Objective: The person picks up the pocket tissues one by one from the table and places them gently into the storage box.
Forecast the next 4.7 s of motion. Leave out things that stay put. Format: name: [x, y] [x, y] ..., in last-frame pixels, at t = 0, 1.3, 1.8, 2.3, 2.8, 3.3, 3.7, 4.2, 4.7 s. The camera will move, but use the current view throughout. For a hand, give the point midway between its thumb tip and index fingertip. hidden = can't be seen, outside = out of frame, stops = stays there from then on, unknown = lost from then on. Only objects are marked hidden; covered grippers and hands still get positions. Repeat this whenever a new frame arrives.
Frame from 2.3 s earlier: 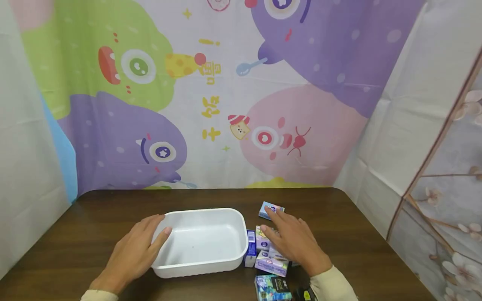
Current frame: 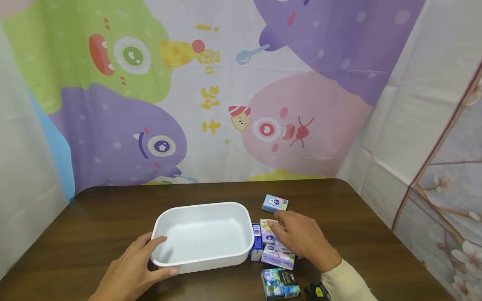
purple tissue pack with white cartoon animal: [281, 244] [282, 236] [282, 236] [281, 236] [281, 235] [281, 234] [279, 230] [278, 228] [277, 227]

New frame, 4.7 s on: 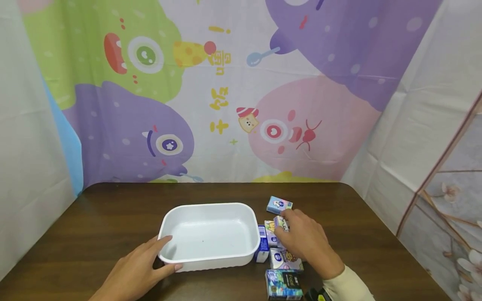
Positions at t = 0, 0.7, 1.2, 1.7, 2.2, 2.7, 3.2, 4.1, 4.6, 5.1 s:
purple tissue pack with white cartoon animal: [282, 228] [279, 227] [277, 224] [271, 223] [269, 220] [267, 220] [264, 220] [259, 223] [256, 223] [252, 225]
right hand: [275, 218] [273, 214] [271, 213] [267, 212] [264, 210] [262, 209] [261, 210] [254, 213] [251, 212] [248, 213]

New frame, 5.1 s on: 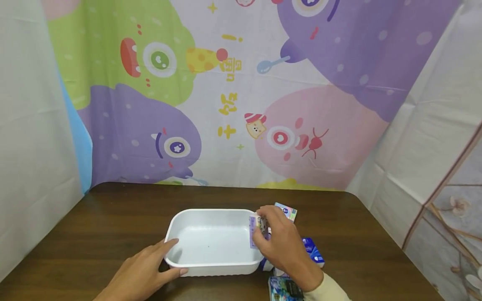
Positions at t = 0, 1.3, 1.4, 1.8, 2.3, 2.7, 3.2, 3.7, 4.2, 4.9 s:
purple tissue pack with white cartoon animal: [258, 230] [249, 236] [247, 237] [246, 242] [243, 245] [242, 247] [241, 249] [240, 250] [238, 253] [237, 254]
right hand: [254, 218] [244, 227] [242, 229] [241, 233] [237, 236] [235, 239] [234, 240] [234, 242] [229, 246] [228, 250]

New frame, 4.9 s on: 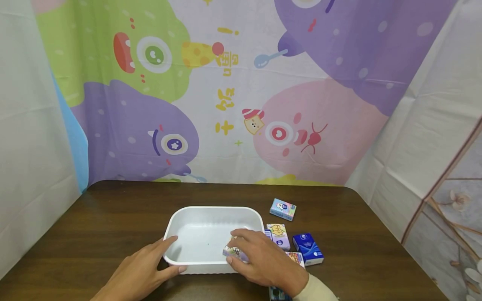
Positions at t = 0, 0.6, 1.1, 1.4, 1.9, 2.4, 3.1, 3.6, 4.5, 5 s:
dark blue tissue pack: [268, 235] [268, 235] [268, 235] [268, 235] [268, 235] [268, 235] [268, 235] [268, 235] [268, 235] [269, 248]
right hand: [226, 247] [229, 242] [234, 238] [239, 236] [246, 231] [248, 229] [258, 226] [261, 222] [265, 225] [261, 227]

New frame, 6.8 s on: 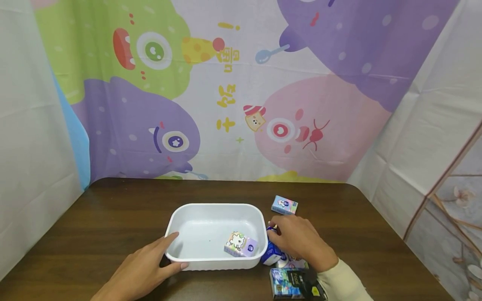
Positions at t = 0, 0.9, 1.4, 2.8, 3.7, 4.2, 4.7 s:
dark blue tissue pack: [273, 246] [274, 242] [274, 236] [275, 215] [269, 208] [264, 209] [257, 211]
right hand: [265, 226] [269, 223] [271, 219] [277, 203] [274, 201] [269, 202] [263, 205]

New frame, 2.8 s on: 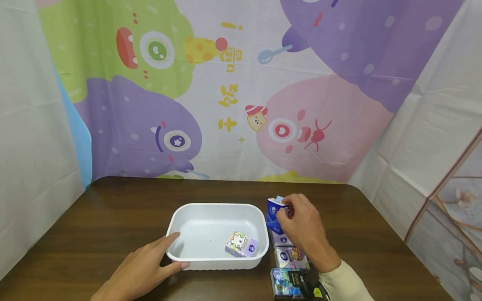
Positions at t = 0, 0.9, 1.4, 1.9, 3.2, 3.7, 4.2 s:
dark blue tissue pack: [276, 215] [271, 208] [266, 209] [259, 211] [249, 221] [245, 224] [244, 226]
right hand: [278, 203] [275, 201] [271, 202] [265, 205] [255, 219] [251, 221] [252, 222]

